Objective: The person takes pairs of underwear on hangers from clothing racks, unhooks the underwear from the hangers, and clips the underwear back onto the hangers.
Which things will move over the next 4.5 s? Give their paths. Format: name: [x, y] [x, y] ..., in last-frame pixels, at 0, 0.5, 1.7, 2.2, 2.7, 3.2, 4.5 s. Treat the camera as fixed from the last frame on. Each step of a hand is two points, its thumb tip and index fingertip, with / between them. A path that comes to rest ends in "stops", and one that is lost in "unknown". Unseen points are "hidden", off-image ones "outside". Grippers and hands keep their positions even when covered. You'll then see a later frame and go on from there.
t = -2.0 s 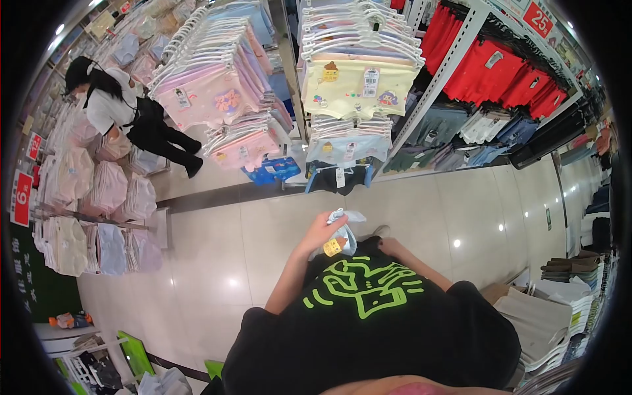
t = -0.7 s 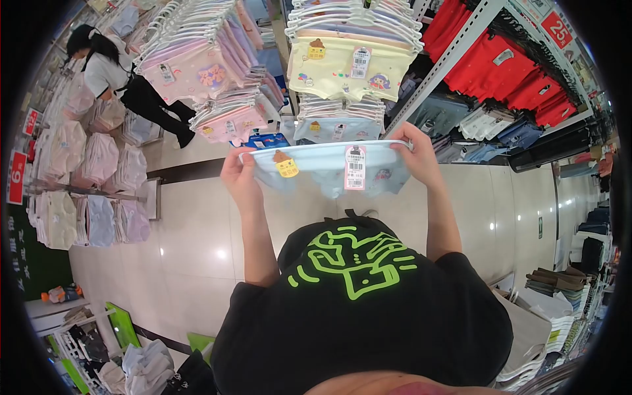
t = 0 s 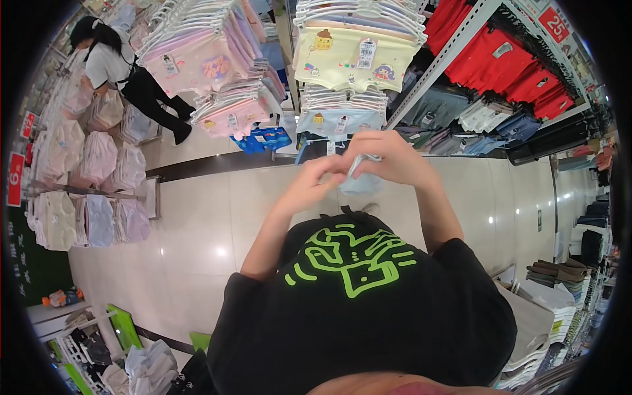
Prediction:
light blue children's underwear: [360, 176] [355, 175] [346, 173] [331, 162] [326, 176] [359, 170] [355, 177]
left hand: [342, 174]/[346, 172] [352, 161]/[346, 166] [322, 160]/[337, 157] [314, 145]/[327, 135] [304, 142]/[322, 133] [331, 146]/[325, 136] [361, 172]/[360, 158]
right hand: [358, 172]/[349, 161] [356, 153]/[367, 148] [376, 148]/[372, 151] [372, 157]/[369, 142] [346, 187]/[341, 156] [377, 147]/[366, 154] [364, 164]/[369, 173]

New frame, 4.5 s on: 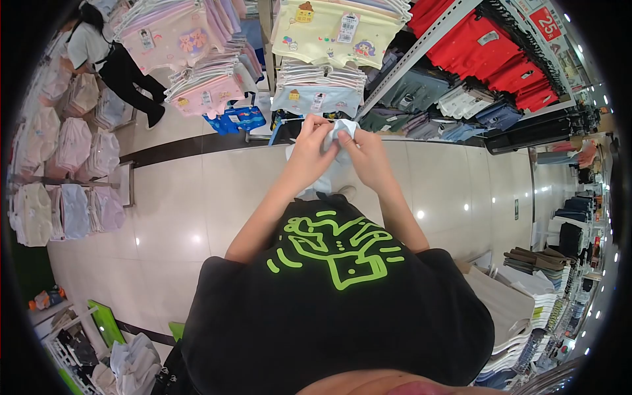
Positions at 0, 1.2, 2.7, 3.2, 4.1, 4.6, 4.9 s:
light blue children's underwear: [331, 148] [363, 138] [310, 159] [317, 161] [309, 146] [341, 164] [313, 168]
left hand: [338, 143]/[337, 128] [352, 195]/[345, 147] [310, 143]/[311, 149] [303, 133]/[303, 135] [345, 158]/[341, 154] [328, 145]/[331, 137] [324, 144]/[323, 140]
right hand: [340, 134]/[345, 145] [403, 106]/[388, 98] [337, 155]/[339, 140] [320, 136]/[323, 144] [331, 142]/[325, 142] [363, 131]/[361, 141] [371, 144]/[373, 131]

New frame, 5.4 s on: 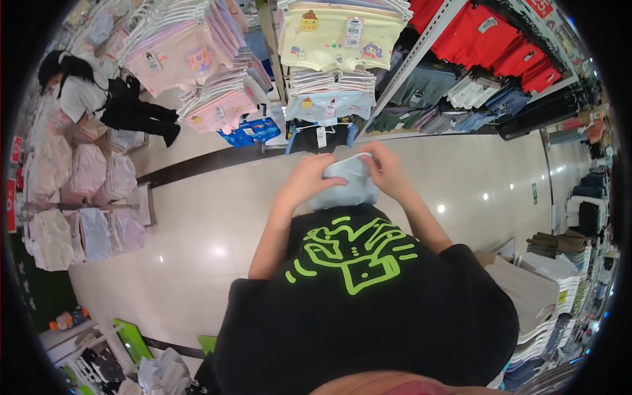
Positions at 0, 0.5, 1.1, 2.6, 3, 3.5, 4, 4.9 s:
light blue children's underwear: [347, 184] [331, 159] [329, 109] [327, 156] [318, 164] [303, 153] [273, 132] [321, 171]
white plastic clip hanger: hidden hidden hidden hidden hidden [331, 93] [316, 93] [331, 138]
left hand: [343, 179]/[334, 169] [291, 155]/[292, 155] [323, 108]/[321, 103] [310, 155]/[314, 156] [298, 158]/[299, 158] [254, 134]/[261, 133] [264, 102]/[262, 97] [323, 143]/[320, 139]
right hand: [361, 158]/[362, 153] [386, 127]/[384, 127] [368, 113]/[368, 109] [368, 96]/[370, 89] [355, 90]/[355, 83] [359, 94]/[360, 90] [350, 109]/[345, 106] [329, 142]/[329, 138]

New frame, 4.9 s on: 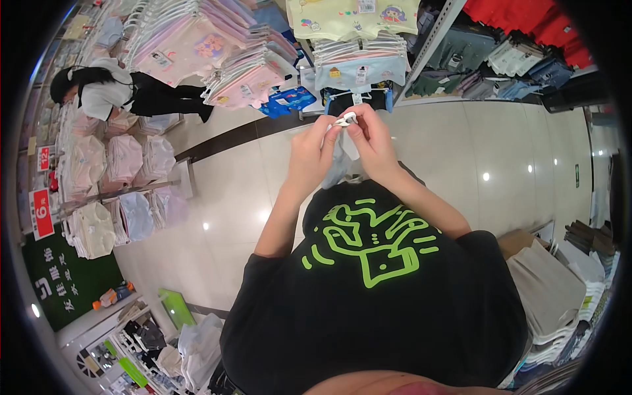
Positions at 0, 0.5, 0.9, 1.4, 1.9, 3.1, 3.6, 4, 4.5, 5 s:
light blue children's underwear: [338, 158] [305, 172] [304, 185] [307, 186] [296, 174] [267, 168] [295, 162] [319, 167] [335, 187] [338, 182]
white plastic clip hanger: [348, 120] [333, 148] [314, 155] [324, 152] [338, 133] [244, 106] [268, 104] [296, 130] [328, 163] [329, 158]
left hand: [338, 128]/[335, 123] [305, 151]/[298, 148] [297, 155]/[284, 154] [309, 150]/[296, 145] [239, 138]/[244, 135] [184, 168]/[191, 162] [209, 156]/[213, 153] [270, 157]/[268, 155] [332, 165]/[331, 160] [332, 157]/[328, 156]
right hand: [344, 126]/[346, 120] [330, 155]/[331, 147] [312, 160]/[313, 154] [313, 157]/[317, 150] [386, 92]/[376, 78] [331, 118]/[325, 114] [370, 110]/[367, 101] [358, 141]/[363, 139] [345, 172]/[340, 165] [352, 160]/[348, 157]

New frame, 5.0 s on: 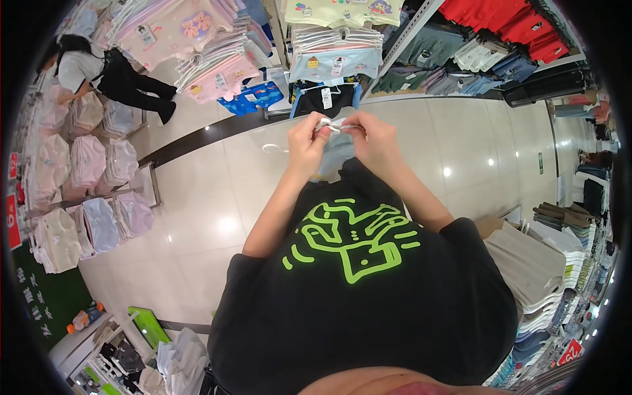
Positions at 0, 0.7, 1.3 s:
light blue children's underwear: [337, 151] [340, 155] [349, 121]
white plastic clip hanger: [327, 126] [341, 122] [348, 78]
left hand: [331, 125]/[325, 126] [344, 131]/[333, 110] [309, 100]/[303, 99]
right hand: [350, 128]/[348, 124] [348, 133]/[351, 124] [397, 87]/[399, 86]

